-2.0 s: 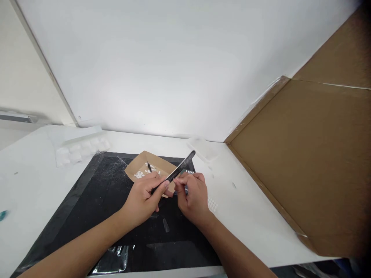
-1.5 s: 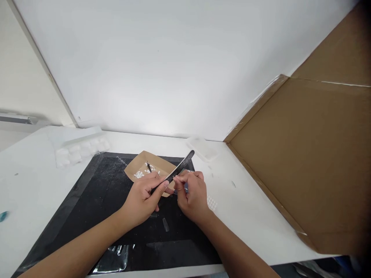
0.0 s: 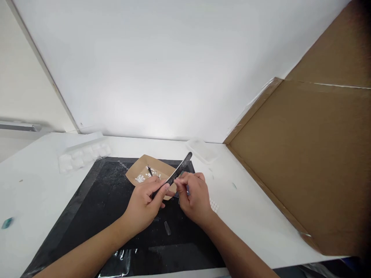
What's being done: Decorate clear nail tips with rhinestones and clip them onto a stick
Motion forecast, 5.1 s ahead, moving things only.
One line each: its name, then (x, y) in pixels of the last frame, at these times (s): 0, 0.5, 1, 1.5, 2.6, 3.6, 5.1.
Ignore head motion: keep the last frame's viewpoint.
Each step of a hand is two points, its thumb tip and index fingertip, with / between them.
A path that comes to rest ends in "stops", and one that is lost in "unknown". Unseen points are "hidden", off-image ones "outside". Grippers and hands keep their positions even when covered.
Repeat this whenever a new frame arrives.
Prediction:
left hand: (169, 186)/(176, 193) (170, 186)/(175, 192) (169, 187)/(174, 197) (170, 187)/(176, 188) (169, 186)/(173, 184) (171, 188)/(176, 191) (171, 191)/(172, 200)

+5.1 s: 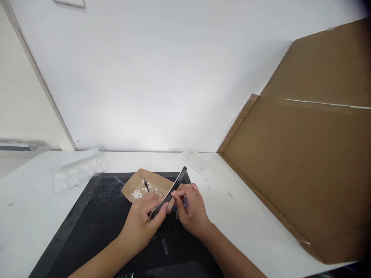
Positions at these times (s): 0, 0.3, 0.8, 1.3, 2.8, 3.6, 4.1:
clear nail tip: (172, 194) (177, 187) (172, 194) (172, 193) (170, 197) (170, 198) (176, 188)

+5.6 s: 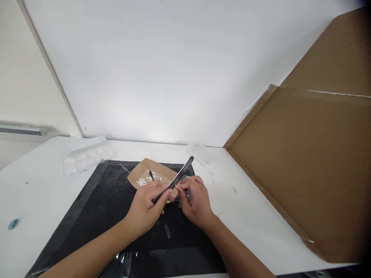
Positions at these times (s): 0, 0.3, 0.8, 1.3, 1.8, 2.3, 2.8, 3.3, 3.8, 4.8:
left hand: (172, 191)/(174, 201) (171, 192)/(175, 201) (171, 190)/(175, 198) (170, 190)/(174, 200) (171, 191)/(175, 197) (170, 190)/(173, 198) (171, 189)/(176, 195) (170, 189)/(176, 194) (170, 190)/(174, 193) (167, 188)/(171, 190)
right hand: (180, 184)/(182, 190) (179, 184)/(181, 189) (179, 183)/(181, 189) (179, 181)/(182, 188) (176, 183)/(179, 190) (177, 183)/(180, 190) (180, 182)/(183, 188) (179, 182)/(182, 189) (182, 183)/(183, 187) (184, 183)/(186, 183)

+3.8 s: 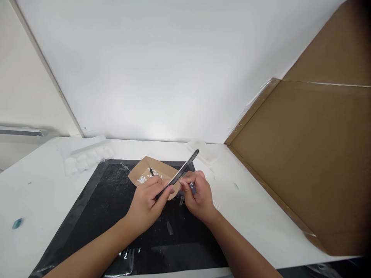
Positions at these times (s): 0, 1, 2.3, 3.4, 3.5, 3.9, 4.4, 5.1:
black nail file: (179, 175) (175, 174) (174, 191) (178, 178) (176, 179) (173, 180) (173, 179) (177, 177)
left hand: (170, 187)/(174, 191) (168, 185)/(172, 187) (171, 188)/(176, 182) (175, 192)/(172, 178) (178, 196)/(178, 181) (174, 186)/(175, 187) (170, 187)/(172, 194) (170, 187)/(173, 195)

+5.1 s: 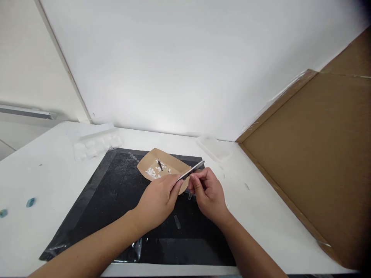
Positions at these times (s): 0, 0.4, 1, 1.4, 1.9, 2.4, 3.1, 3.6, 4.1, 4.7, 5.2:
clear nail tip: (191, 175) (189, 177) (182, 180) (186, 175) (185, 178) (184, 179) (188, 174) (186, 176) (183, 180) (184, 179) (187, 174)
right hand: (192, 175)/(194, 182) (190, 178)/(191, 182) (185, 180)/(186, 184) (187, 178)/(187, 183) (187, 178)/(187, 182) (186, 177)/(187, 183) (189, 176)/(190, 181) (187, 176)/(188, 181) (186, 178)/(187, 184) (187, 177)/(188, 183) (190, 173)/(192, 180)

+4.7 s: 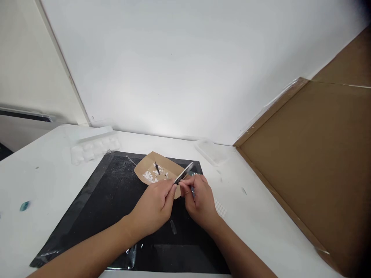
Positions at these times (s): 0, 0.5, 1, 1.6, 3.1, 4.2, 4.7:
left hand: (177, 185)/(177, 197) (177, 186)/(176, 198) (178, 187)/(177, 198) (177, 187)/(176, 199) (176, 188)/(179, 192) stops

